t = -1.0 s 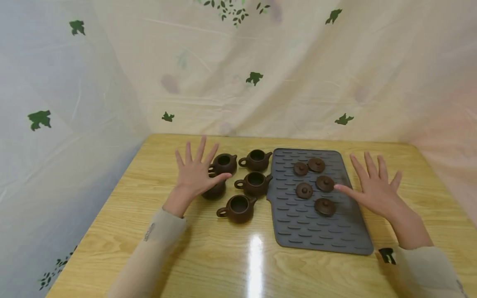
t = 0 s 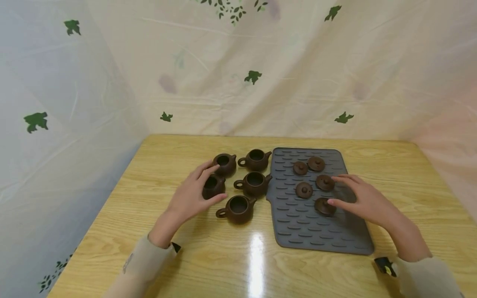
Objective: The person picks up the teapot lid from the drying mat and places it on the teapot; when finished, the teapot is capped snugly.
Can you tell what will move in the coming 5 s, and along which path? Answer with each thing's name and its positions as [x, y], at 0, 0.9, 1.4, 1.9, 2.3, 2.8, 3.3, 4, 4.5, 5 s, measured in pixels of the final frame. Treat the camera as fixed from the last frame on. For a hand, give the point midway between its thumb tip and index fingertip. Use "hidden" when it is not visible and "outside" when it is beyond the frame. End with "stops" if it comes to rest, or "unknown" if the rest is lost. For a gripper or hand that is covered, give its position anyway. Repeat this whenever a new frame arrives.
brown clay teapot lid: [324, 207] [324, 207] [324, 207] [322, 205] [315, 202] [298, 196] [275, 196] [249, 199] [240, 203] [238, 205]
left hand: [224, 180] [228, 203] [228, 209] stops
right hand: [332, 190] [326, 204] [327, 204] [324, 203] [317, 200] [298, 194] [276, 192] [250, 196] [241, 200] [240, 202]

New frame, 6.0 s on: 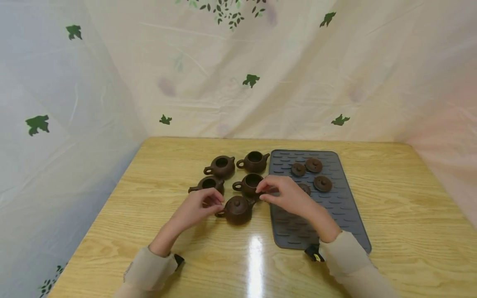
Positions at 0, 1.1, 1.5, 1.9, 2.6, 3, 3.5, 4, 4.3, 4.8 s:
brown clay teapot lid: [305, 189] [305, 189] [301, 192] [301, 191] [298, 190] [291, 183] [271, 179] [244, 178] [229, 179] [213, 184]
left hand: [224, 205] [199, 185] [198, 187] [199, 188] [200, 189] [202, 190] stops
right hand: [259, 195] [301, 185] [303, 189] [303, 191] [301, 188] [293, 183] [273, 178] [246, 178] [231, 179] [214, 181]

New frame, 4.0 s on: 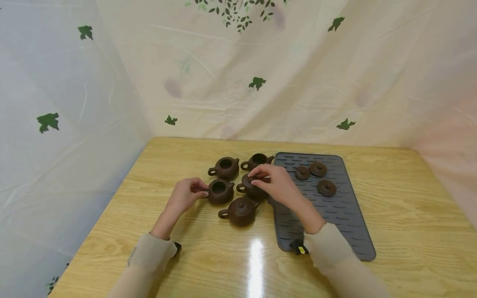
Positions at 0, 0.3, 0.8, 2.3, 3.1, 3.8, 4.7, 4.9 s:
brown clay teapot lid: [249, 180] [234, 181] [218, 185] stops
left hand: [209, 192] [209, 192] [208, 191] [208, 192] [209, 176] [214, 168] stops
right hand: [251, 180] [236, 180] [218, 182] [218, 185] [241, 171] [271, 164] [301, 162] [303, 166]

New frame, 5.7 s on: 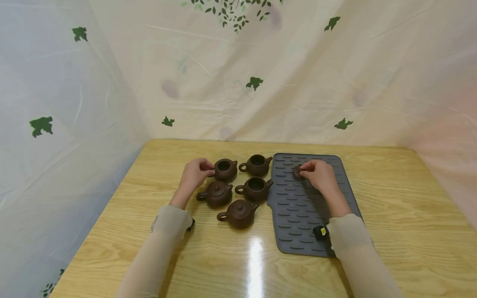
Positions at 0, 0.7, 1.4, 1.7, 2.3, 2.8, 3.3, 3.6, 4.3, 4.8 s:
brown clay teapot lid: [299, 172] [281, 165] [251, 160] [236, 161] [221, 164] stops
left hand: [215, 169] [215, 170] [215, 170] [215, 170] [214, 170] [215, 170] [214, 169] [214, 167] [222, 169] [233, 177]
right hand: [302, 171] [282, 163] [253, 159] [238, 159] [223, 162] [223, 164] [223, 164] [230, 161] [262, 162] [288, 165]

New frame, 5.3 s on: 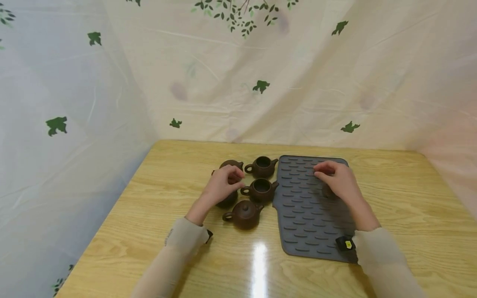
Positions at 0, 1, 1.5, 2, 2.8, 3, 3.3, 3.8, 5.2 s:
brown clay teapot lid: [329, 191] [330, 190] [321, 187] [306, 181] [277, 180] [271, 180] [265, 183] [262, 186] [263, 188]
left hand: [245, 182] [251, 187] stops
right hand: [315, 170] [331, 189] [322, 184] [306, 180] [279, 178] [272, 178] [266, 180] [262, 183] [307, 163]

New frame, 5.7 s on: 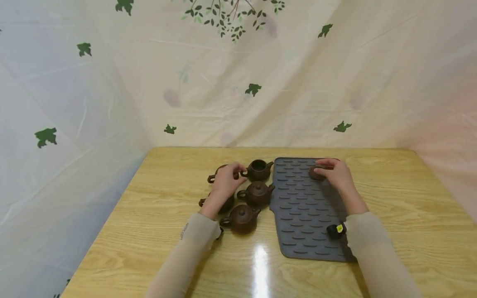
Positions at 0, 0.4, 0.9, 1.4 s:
brown clay teapot lid: [317, 172] [316, 172] [296, 164] [268, 160]
right hand: [316, 165] [316, 169] [296, 161] [271, 157]

